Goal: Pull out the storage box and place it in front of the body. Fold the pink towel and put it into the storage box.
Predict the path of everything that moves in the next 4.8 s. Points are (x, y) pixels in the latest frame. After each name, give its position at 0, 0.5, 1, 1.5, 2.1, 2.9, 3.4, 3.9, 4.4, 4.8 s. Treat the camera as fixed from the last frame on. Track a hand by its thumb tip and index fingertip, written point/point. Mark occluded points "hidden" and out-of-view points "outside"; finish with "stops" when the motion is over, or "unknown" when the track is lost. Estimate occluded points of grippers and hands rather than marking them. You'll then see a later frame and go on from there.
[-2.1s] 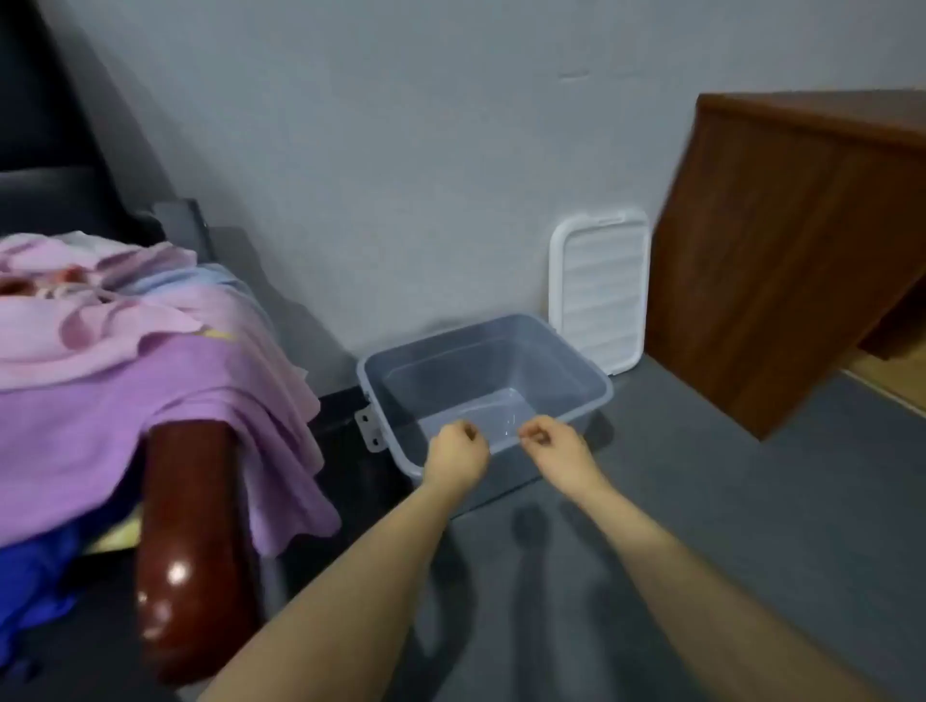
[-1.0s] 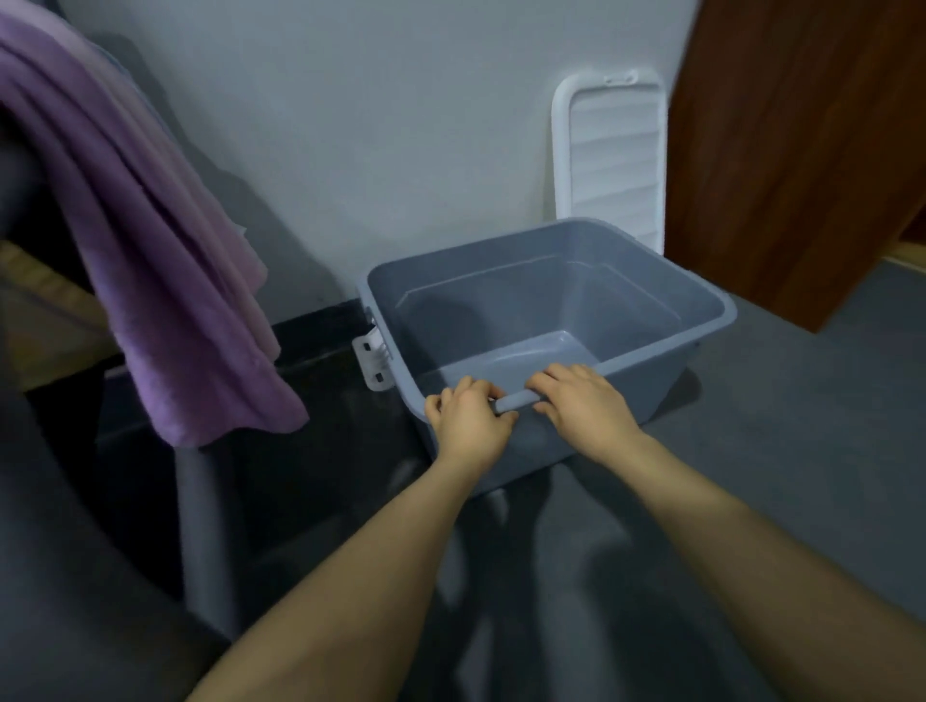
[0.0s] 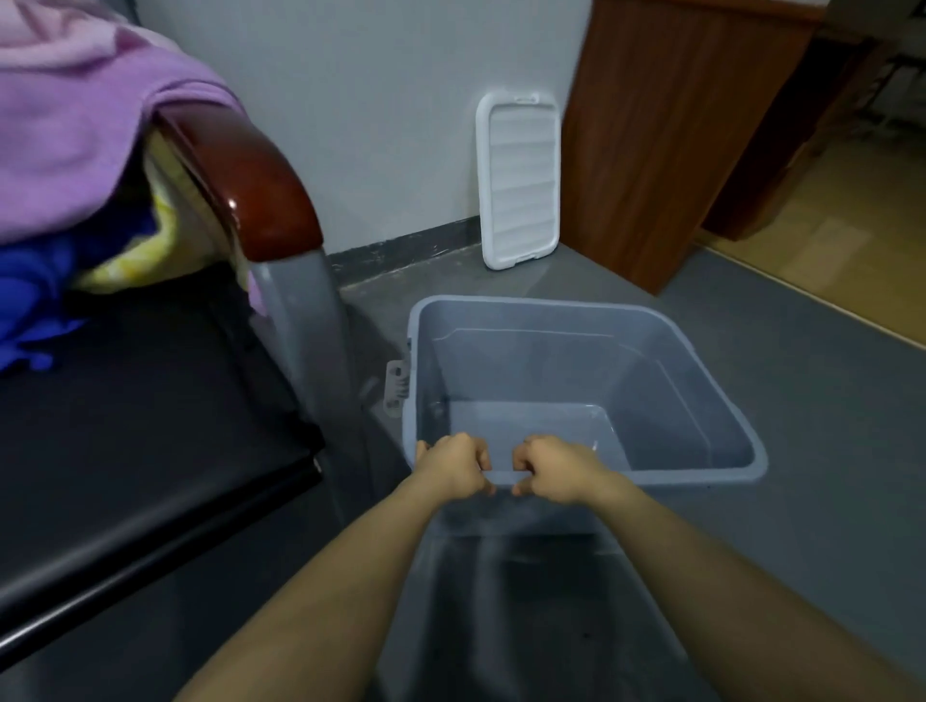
gray plastic storage box: (572, 408) (401, 448) stops
small pale pink towel: (51, 36) (51, 36) (51, 36) (51, 36) outside outside outside (7, 331) outside outside
left hand: (493, 485)/(484, 471) (468, 470)/(467, 451) (264, 249)/(287, 254) outside outside outside outside outside unknown
right hand: (511, 486)/(523, 477) (500, 468)/(492, 472) (346, 274)/(332, 278) (74, 168)/(54, 151) outside/(34, 58) outside outside (7, 32)/outside outside (12, 62)/outside

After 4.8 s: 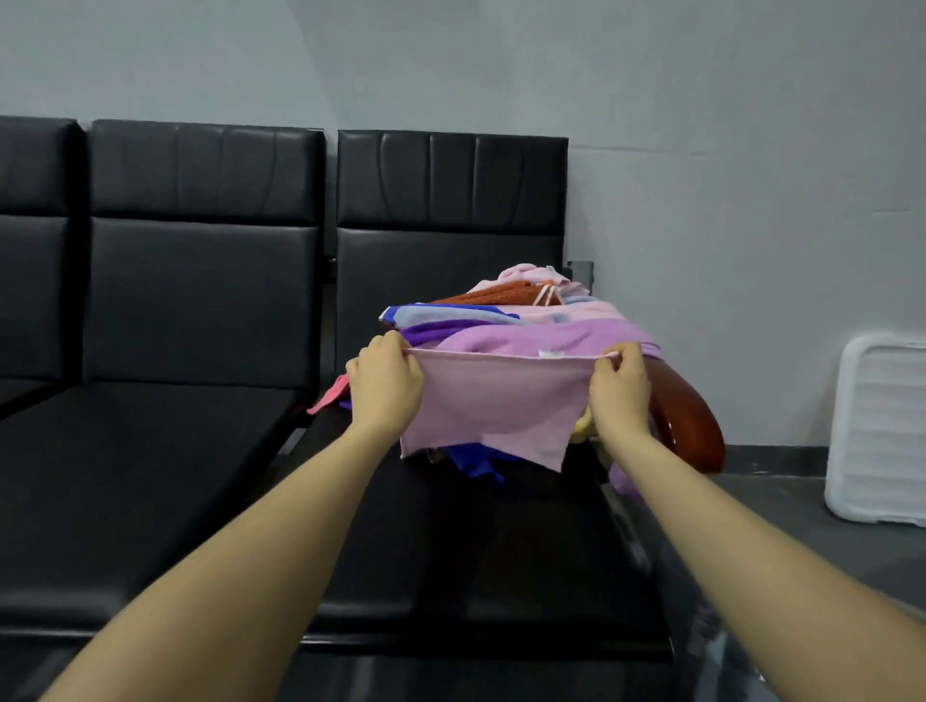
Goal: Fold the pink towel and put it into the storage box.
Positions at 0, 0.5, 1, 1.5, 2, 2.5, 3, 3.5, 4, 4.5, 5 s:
small pale pink towel: (495, 405) (503, 514) (483, 515) (466, 521) (470, 527) (533, 529) (526, 526) (546, 480) (891, 526) (890, 670) outside
left hand: (394, 351)/(405, 354) (410, 450)/(406, 454) (388, 477)/(385, 466) (404, 505)/(367, 498) (404, 473)/(391, 480) (544, 474)/(536, 485) (494, 507)/(461, 501) (493, 452)/(482, 438) (784, 472)/(763, 427) (838, 624)/(818, 591) (757, 675)/(749, 669)
right hand: (606, 358)/(599, 358) (598, 458)/(590, 460) (579, 481)/(572, 472) (482, 517)/(473, 486) (455, 534)/(457, 502) (576, 487)/(569, 499) (547, 509)/(593, 505) (576, 458)/(596, 460) (904, 491)/(925, 509) outside outside

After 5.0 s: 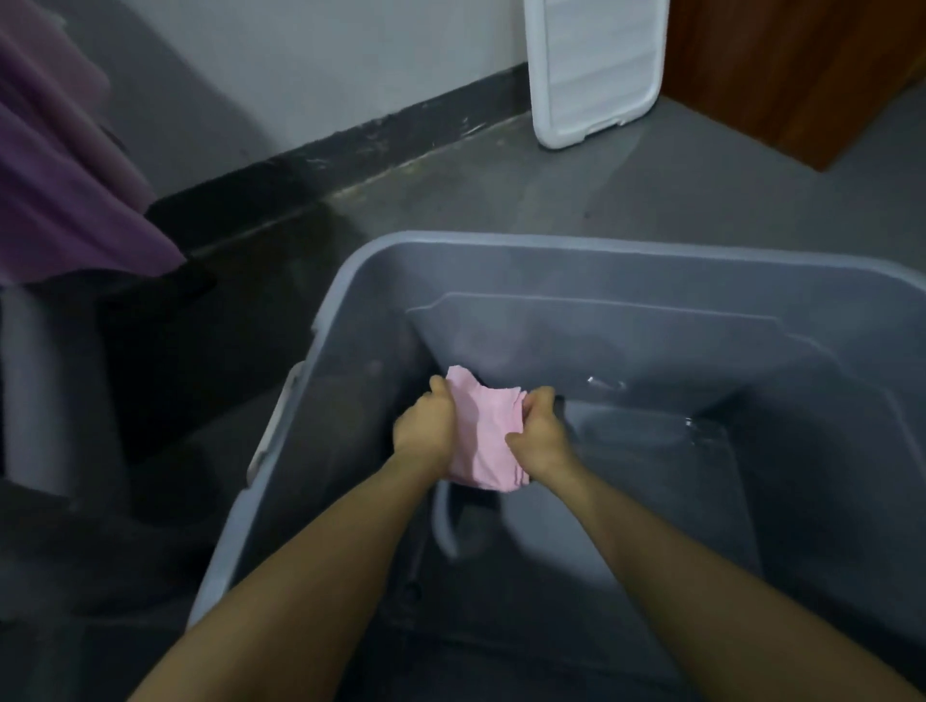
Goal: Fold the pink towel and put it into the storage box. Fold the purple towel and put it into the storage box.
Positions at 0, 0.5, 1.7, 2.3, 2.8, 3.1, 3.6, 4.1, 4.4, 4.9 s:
small pale pink towel: (485, 431) (485, 443) (457, 481) stops
lilac purple towel: (58, 188) (58, 188) (58, 188) outside outside outside outside outside outside outside
left hand: (438, 403)/(434, 397) (450, 431)/(447, 416) unknown

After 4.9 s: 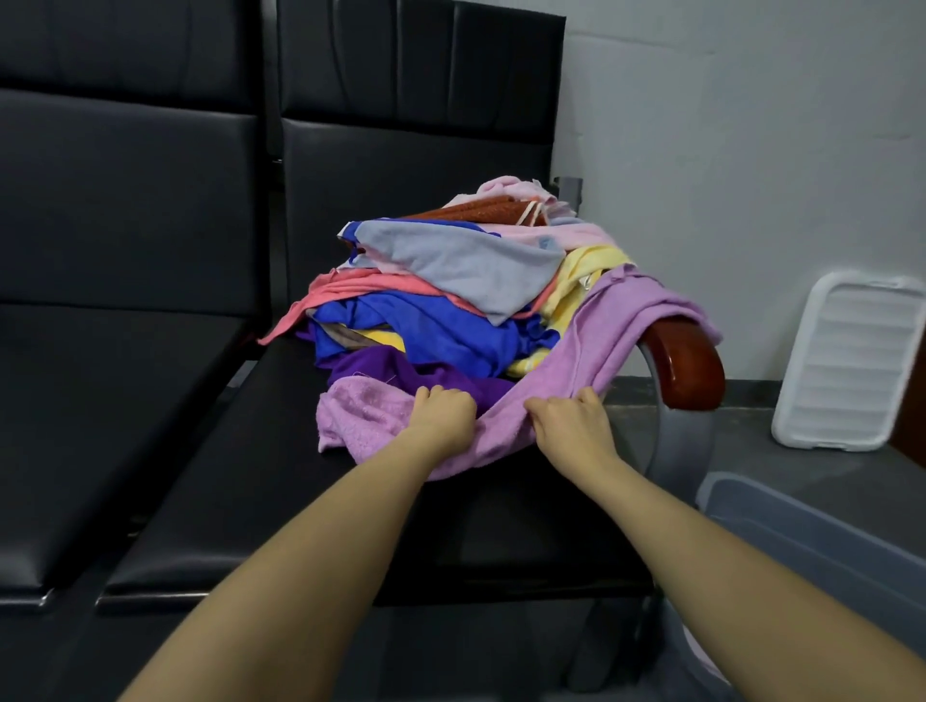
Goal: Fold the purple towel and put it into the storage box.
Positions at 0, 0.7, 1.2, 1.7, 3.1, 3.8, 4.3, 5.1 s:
lilac purple towel: (506, 417) (477, 348) (511, 378) (486, 381) (487, 301) (527, 334) (534, 319) (493, 336)
left hand: (477, 410)/(465, 407) (416, 208)/(452, 183) (507, 251)/(489, 270) (475, 226)/(482, 231) outside (336, 50)/(387, 59) (317, 99)/(350, 102) (269, 132)/(276, 79)
right hand: (539, 406)/(527, 401) (581, 242)/(559, 231) (535, 213)/(550, 199) (551, 218)/(524, 220) outside (791, 121)/(777, 56) (779, 147)/(761, 139) (758, 180)/(724, 188)

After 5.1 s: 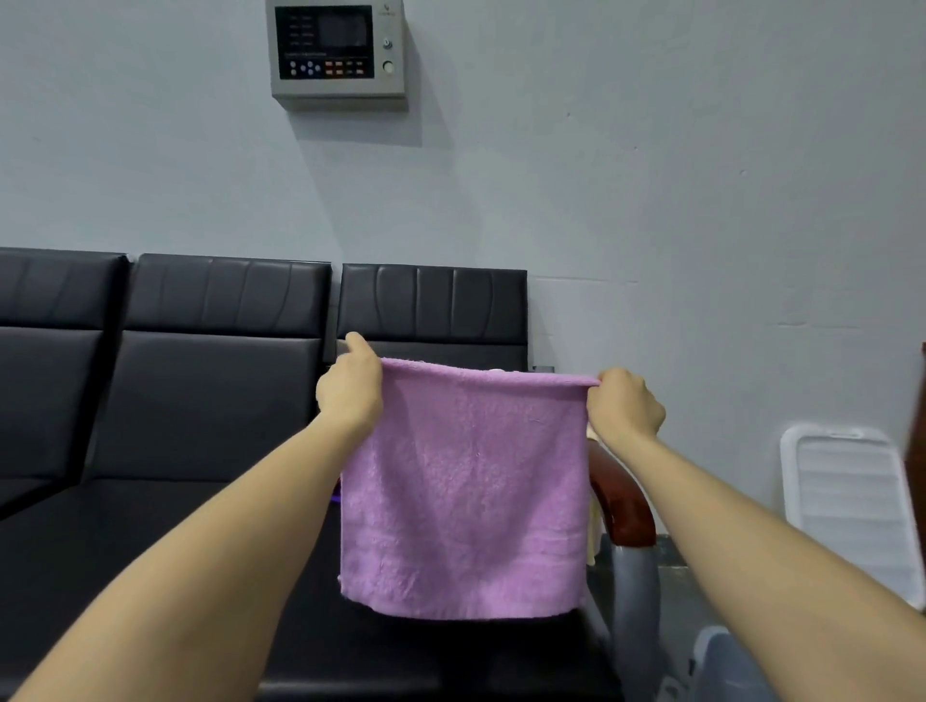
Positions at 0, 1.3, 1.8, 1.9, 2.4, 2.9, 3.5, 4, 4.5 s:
lilac purple towel: (466, 489) (463, 570) (460, 632) (457, 622) (450, 628) (440, 629) (490, 623) (518, 623) (496, 620)
left hand: (347, 382)/(352, 356) (351, 476)/(355, 493) (353, 560)/(346, 569) (346, 546)/(339, 560) (363, 587)/(319, 579) (346, 586)/(331, 585) (459, 541)/(454, 558) (479, 598)/(449, 578) (456, 590)/(430, 563)
right hand: (615, 390)/(604, 393) (576, 467)/(573, 479) (547, 557)/(549, 561) (557, 550)/(559, 553) (486, 581)/(481, 559) (449, 617)/(444, 587) (514, 558)/(510, 575) (542, 591)/(566, 582) (524, 586)/(545, 586)

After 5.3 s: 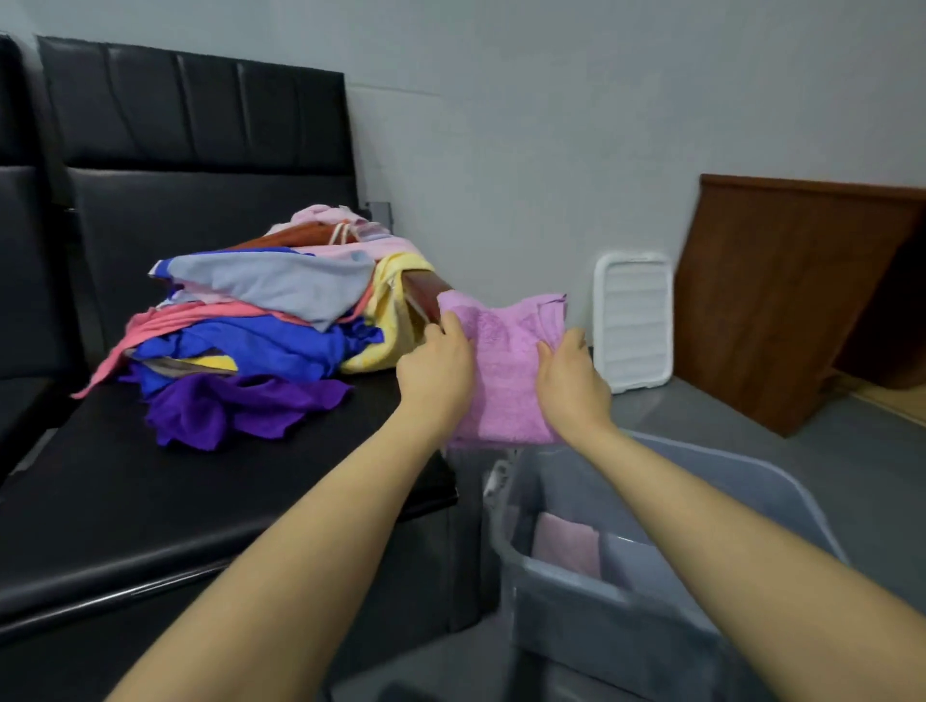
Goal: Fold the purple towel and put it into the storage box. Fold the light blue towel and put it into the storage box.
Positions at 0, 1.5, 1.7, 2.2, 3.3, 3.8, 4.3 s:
lilac purple towel: (503, 369) (575, 549) (579, 544) (588, 530) hidden hidden hidden
dark purple cloth: (239, 408) (239, 408) (239, 408) (239, 408) (239, 408) (246, 416) (306, 439)
left hand: (457, 335)/(435, 321) (548, 550)/(548, 533) (561, 537)/(556, 524) (583, 450)/(579, 457) (269, 392)/(267, 374) (266, 394)/(269, 359) (281, 370)/(268, 377)
right hand: (540, 338)/(563, 343) (600, 564)/(595, 546) (603, 551)/(601, 544) (618, 470)/(618, 479) (309, 393)/(312, 385) (302, 378)/(292, 377) (321, 368)/(324, 358)

